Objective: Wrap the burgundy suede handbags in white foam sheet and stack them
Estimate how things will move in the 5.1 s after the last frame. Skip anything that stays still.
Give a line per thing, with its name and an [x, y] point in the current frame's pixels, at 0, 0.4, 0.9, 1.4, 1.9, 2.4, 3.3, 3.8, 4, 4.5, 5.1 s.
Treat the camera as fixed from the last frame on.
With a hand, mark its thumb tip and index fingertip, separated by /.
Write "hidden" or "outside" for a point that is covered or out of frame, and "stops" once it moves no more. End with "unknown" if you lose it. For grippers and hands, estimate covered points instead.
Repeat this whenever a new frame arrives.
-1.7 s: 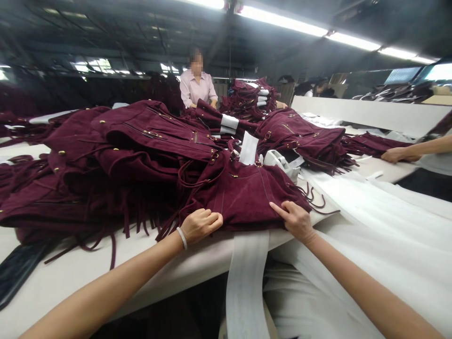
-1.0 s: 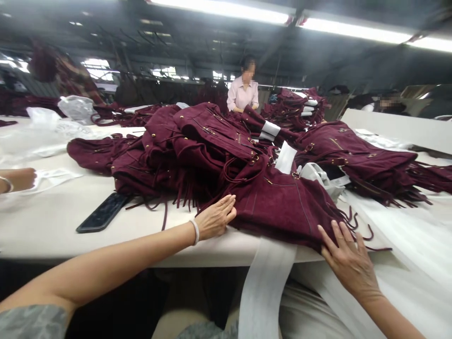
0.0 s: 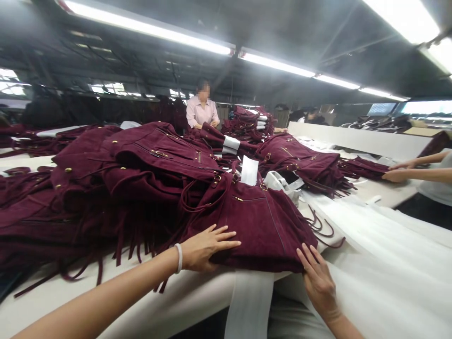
burgundy suede fringed handbag bundle: [249, 226] [248, 224] [249, 224] [252, 227] [253, 224] [250, 213] [243, 215] stops
white foam strip: [251, 301] [251, 301] [251, 301] [251, 301] [251, 301] [251, 301] [244, 163] [246, 158] [247, 151] [250, 141] [246, 138]
left hand: [211, 265]/[239, 242] [217, 255]/[240, 254] [223, 264]/[243, 234] [223, 257]/[246, 236] [220, 253]/[245, 236] [230, 249]/[256, 230] [246, 244]/[258, 233] [246, 245]/[257, 233] [246, 249]/[258, 238] [248, 255]/[260, 252] [245, 259]/[259, 252]
right hand: [310, 266]/[300, 250] [289, 273]/[282, 241] [283, 257]/[276, 244] [275, 272]/[277, 258] [286, 256]/[276, 255] [285, 240]/[277, 237] [247, 169]/[248, 171] [252, 158]/[255, 161] [253, 148]/[256, 151] [261, 135]/[264, 138] [259, 128]/[262, 132]

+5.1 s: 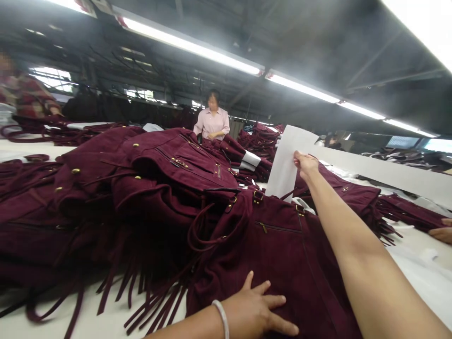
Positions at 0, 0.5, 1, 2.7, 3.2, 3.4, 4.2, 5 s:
white foam strip: [288, 162] [297, 241] [302, 289] [320, 301] [314, 325] [303, 302] [304, 301] [313, 302]
left hand: outside/[298, 333] [259, 331]/[298, 331] outside/[293, 329] [291, 301]/[286, 262] [286, 300]/[287, 273] [286, 296]/[288, 286] [276, 274]/[273, 274] [274, 265]/[271, 272]
right hand: [294, 151]/[298, 155] [312, 248]/[309, 243] [297, 293]/[281, 281] outside [325, 325]/[333, 338] [297, 274]/[302, 295] [296, 282]/[303, 299] [298, 298]/[295, 285]

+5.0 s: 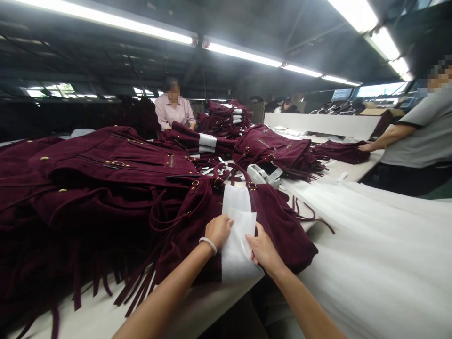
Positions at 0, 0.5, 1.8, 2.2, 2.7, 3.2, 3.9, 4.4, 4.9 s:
left hand: [231, 222]/[230, 227] [225, 224]/[226, 228] [234, 215]/[233, 224] [230, 219]/[231, 225] [229, 219]/[228, 222] [238, 225]/[242, 225] [255, 239]/[244, 221] [255, 241]/[253, 223] [256, 240]/[253, 223]
right hand: [247, 235]/[247, 228] [245, 232]/[253, 233] [260, 244]/[261, 249] [246, 222]/[244, 227] [236, 242]/[231, 227] [238, 241]/[234, 224] [249, 212]/[242, 208] [266, 176]/[270, 180] [272, 167]/[275, 173]

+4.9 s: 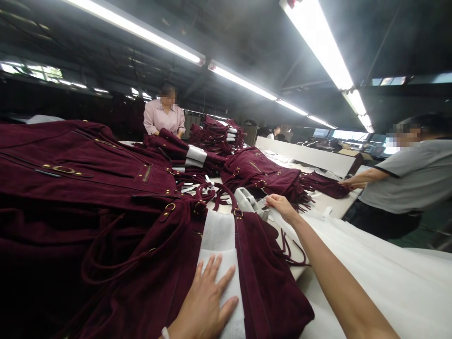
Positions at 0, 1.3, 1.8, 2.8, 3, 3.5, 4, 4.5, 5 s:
white foam strip: [220, 266] [219, 279] [217, 279] [219, 281] [222, 277] stops
piece of clear tape: [262, 201] [228, 247] [224, 255] [221, 254] stops
left hand: [237, 298]/[235, 268] [238, 303]/[235, 270] [239, 305]/[236, 271] [238, 306]/[234, 275] [239, 306]/[236, 276] [238, 305]/[236, 274] [238, 306]/[234, 278] [237, 303]/[223, 264] [237, 300]/[224, 264]
right hand: [263, 196]/[266, 203] [227, 240]/[230, 245] [223, 246]/[229, 251] [226, 252]/[231, 250] [227, 252]/[235, 246] [228, 247]/[227, 247] [227, 258]/[226, 248] [227, 262]/[225, 247] [259, 203]/[259, 205]

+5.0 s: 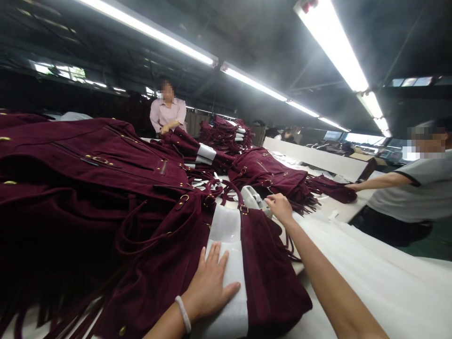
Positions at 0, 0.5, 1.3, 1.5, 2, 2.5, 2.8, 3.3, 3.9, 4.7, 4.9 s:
white foam strip: [227, 264] [227, 265] [227, 264] [227, 263] [225, 267] [220, 270] [219, 269] [225, 269] [224, 268] [227, 268] [223, 270]
piece of clear tape: hidden hidden [275, 221] [281, 219] [224, 232] [218, 246] [219, 245] [218, 251] [218, 249] [220, 257] [218, 265]
left hand: [239, 284]/[228, 254] [239, 284]/[229, 254] [239, 284]/[229, 254] [240, 286]/[230, 254] [232, 285]/[222, 259] [218, 293]/[224, 259] [218, 292]/[225, 259] [217, 295]/[221, 268] stops
right hand: [263, 201]/[263, 203] [261, 205]/[265, 206] [274, 221]/[277, 227] [282, 216]/[282, 222] [223, 232]/[225, 235] [219, 239]/[220, 239] [220, 241]/[220, 240] [217, 246]/[221, 253] [220, 257]/[216, 244] [219, 274]/[216, 259] [220, 290]/[211, 283]

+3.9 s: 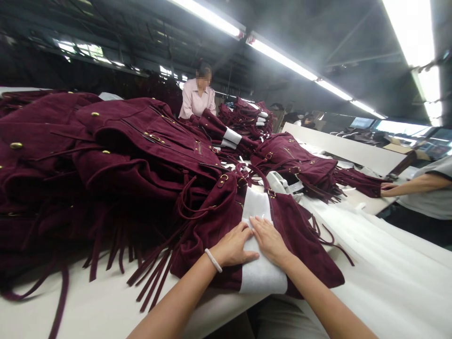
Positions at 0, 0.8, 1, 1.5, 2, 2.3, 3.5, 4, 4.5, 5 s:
white foam strip: [260, 240] [263, 240] [261, 241] [264, 239] [262, 238] [260, 235] [259, 233] [259, 238] [264, 247] [265, 248]
piece of clear tape: [252, 224] [257, 230] [257, 236] hidden hidden hidden hidden hidden hidden hidden
left hand: [257, 259]/[257, 239] [260, 258]/[257, 239] [260, 258]/[256, 240] [219, 213]/[211, 205] [224, 215]/[220, 203] [226, 200]/[224, 201] [219, 180]/[213, 191] [213, 189]/[211, 200] [204, 243]/[200, 250] [184, 263]/[178, 255]
right hand: [255, 231]/[249, 220] [258, 244]/[252, 232] [261, 255]/[251, 250] [301, 231]/[307, 237] [308, 222]/[307, 228] [304, 231]/[304, 229] [300, 214]/[303, 210] [291, 230]/[288, 218] [320, 259]/[316, 261] [316, 264]/[306, 262]

